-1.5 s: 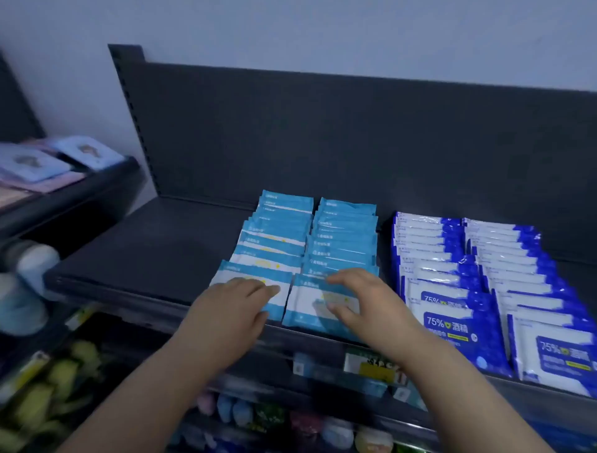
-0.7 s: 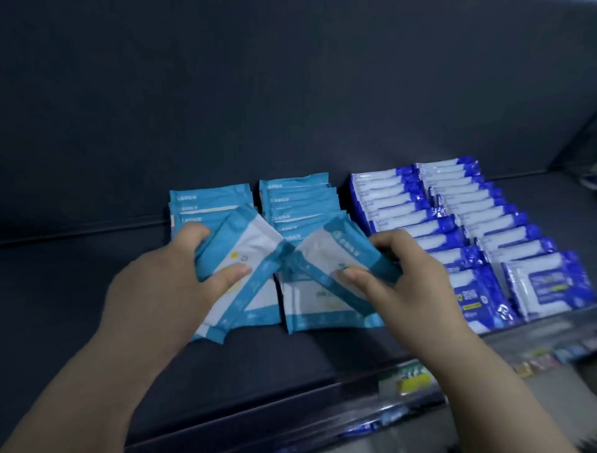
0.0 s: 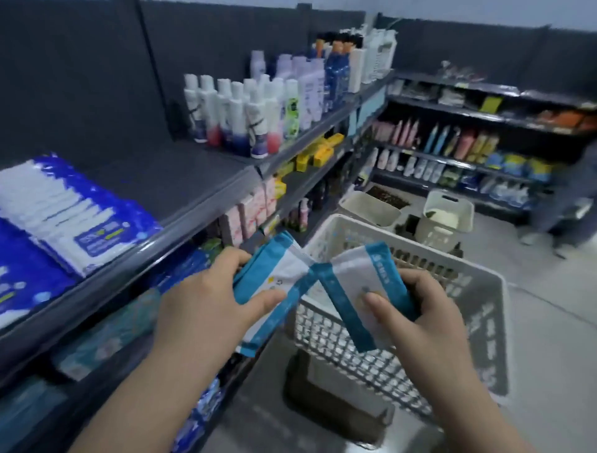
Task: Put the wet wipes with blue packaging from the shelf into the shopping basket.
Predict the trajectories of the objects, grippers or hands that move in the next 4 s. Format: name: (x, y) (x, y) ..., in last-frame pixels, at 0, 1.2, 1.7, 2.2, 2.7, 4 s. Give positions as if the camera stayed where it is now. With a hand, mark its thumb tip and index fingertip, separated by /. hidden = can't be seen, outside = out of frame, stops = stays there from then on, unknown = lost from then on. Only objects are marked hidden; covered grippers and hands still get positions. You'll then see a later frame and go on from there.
bunch of teal and white wet wipe packs: (273, 290) (361, 302) (369, 299) stops
bunch of teal and white wet wipe packs: (364, 294) (433, 336) (388, 322) stops
left hand: (288, 288)/(254, 271) (358, 285)/(361, 285) (370, 283)/(369, 282) (312, 297)/(308, 291) outside outside
right hand: (363, 294)/(375, 286) (441, 295)/(440, 297) (398, 297)/(400, 297) (322, 290)/(315, 274) (6, 325)/outside outside

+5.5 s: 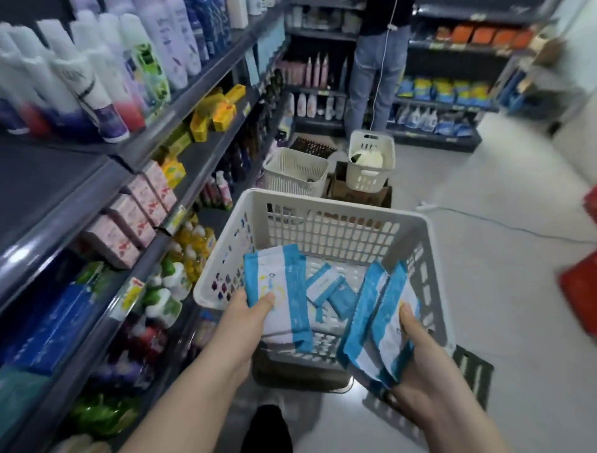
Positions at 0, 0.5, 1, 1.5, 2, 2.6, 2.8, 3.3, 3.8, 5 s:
bunch of teal and white wet wipe packs: (278, 294) (281, 290) (275, 301) (260, 322) stops
bunch of teal and white wet wipe packs: (382, 322) (373, 272) (331, 294) (325, 302) stops
bunch of dark blue alcohol wipe packs: outside outside outside outside outside outside outside outside outside (199, 285)
bunch of dark blue alcohol wipe packs: outside outside outside outside outside outside outside outside outside (266, 281)
left hand: (271, 291)/(273, 282) (278, 277)/(270, 279) (272, 281)/(271, 278) (301, 285)/(305, 284) (252, 288)/(250, 270) outside outside outside outside (193, 271)/(219, 272)
right hand: (402, 299)/(375, 302) (386, 250)/(367, 249) (354, 268)/(353, 289) (317, 288)/(323, 284) (267, 283)/(256, 268) outside outside outside outside (260, 241)/(223, 262)

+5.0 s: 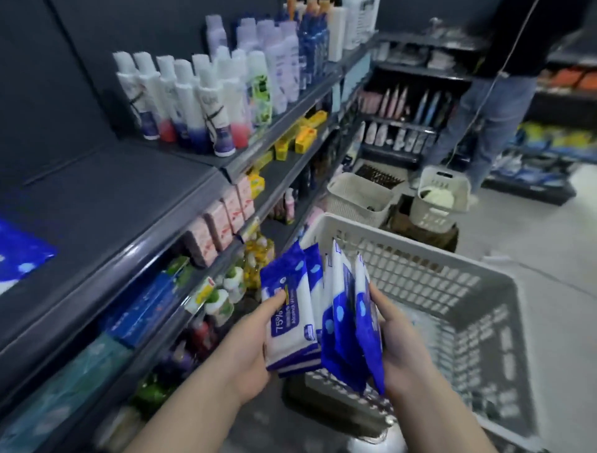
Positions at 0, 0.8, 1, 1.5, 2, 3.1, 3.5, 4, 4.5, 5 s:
bunch of dark blue alcohol wipe packs: (293, 308) (353, 308) (343, 314) (337, 326) stops
bunch of dark blue alcohol wipe packs: (354, 318) (464, 356) (445, 367) (408, 374) (399, 377) (404, 384) (404, 384) (404, 384) hidden hidden
left hand: (291, 294)/(309, 298) (347, 299)/(355, 306) (339, 305)/(344, 309) (331, 309)/(329, 304) (343, 297)/(346, 291) (347, 299)/(355, 296) (337, 313)/(348, 310) (357, 311)/(363, 293) (200, 306)/(201, 273) outside
right hand: (361, 279)/(327, 294) (485, 317)/(470, 319) (466, 330)/(449, 329) (418, 321)/(412, 346) (409, 348)/(405, 348) (383, 347)/(383, 351) (375, 343)/(376, 347) (377, 327)/(371, 315) (216, 301)/(202, 280) outside

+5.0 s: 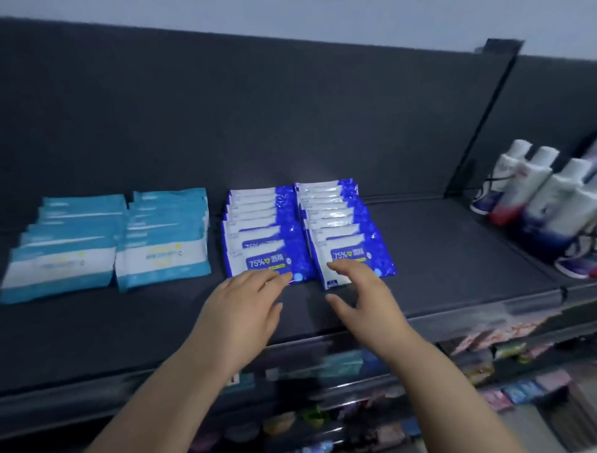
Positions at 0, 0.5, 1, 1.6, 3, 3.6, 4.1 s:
bunch of dark blue alcohol wipe packs: (266, 257) (266, 257) (275, 252) (276, 250) (314, 329) outside outside
bunch of dark blue alcohol wipe packs: (353, 254) (353, 254) (337, 248) (341, 242) (394, 405) outside outside
left hand: (273, 319)/(284, 284) (277, 268)/(255, 209) (282, 265)/(257, 211) (279, 277)/(246, 220) (310, 336)/(317, 326) outside outside
right hand: (328, 296)/(326, 263) (324, 268)/(325, 202) (320, 262)/(320, 205) (321, 256)/(323, 204) (444, 371)/(390, 350) outside unknown

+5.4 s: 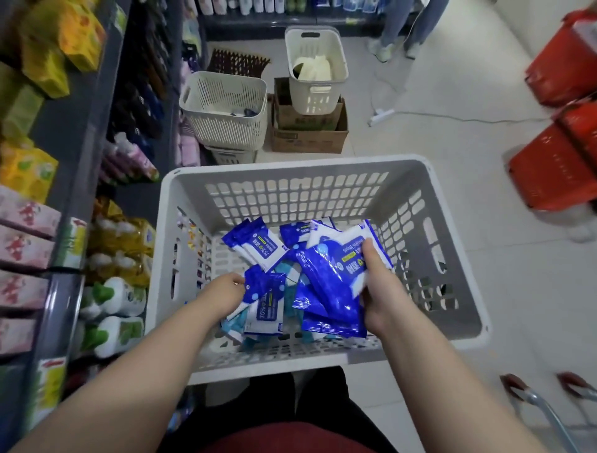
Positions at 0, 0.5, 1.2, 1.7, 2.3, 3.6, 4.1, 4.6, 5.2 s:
bunch of dark blue alcohol wipe packs: (252, 285) (257, 279) (277, 283) stops
bunch of dark blue alcohol wipe packs: (338, 273) (335, 282) (327, 308) stops
left hand: (238, 286)/(246, 285) (233, 293)/(236, 292) (276, 312)/(268, 301) outside/(159, 420) unknown
right hand: (359, 238)/(336, 255) (350, 241)/(337, 264) (319, 292)/(316, 276) (172, 452)/(148, 413) unknown

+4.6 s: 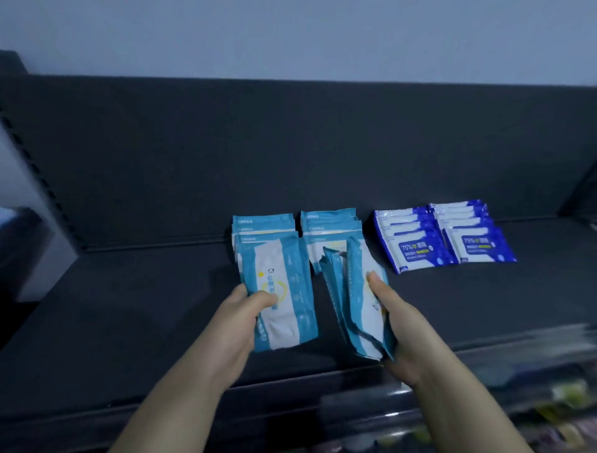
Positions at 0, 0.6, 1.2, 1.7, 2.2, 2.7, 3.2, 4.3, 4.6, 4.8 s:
bunch of teal and white wet wipe packs: (278, 292) outside outside outside outside outside outside outside outside hidden
bunch of teal and white wet wipe packs: (361, 299) outside hidden hidden outside outside outside outside outside hidden
left hand: (275, 298)/(280, 283) (513, 451)/(511, 419) outside outside outside outside outside outside outside outside
right hand: (365, 277)/(341, 295) outside unknown

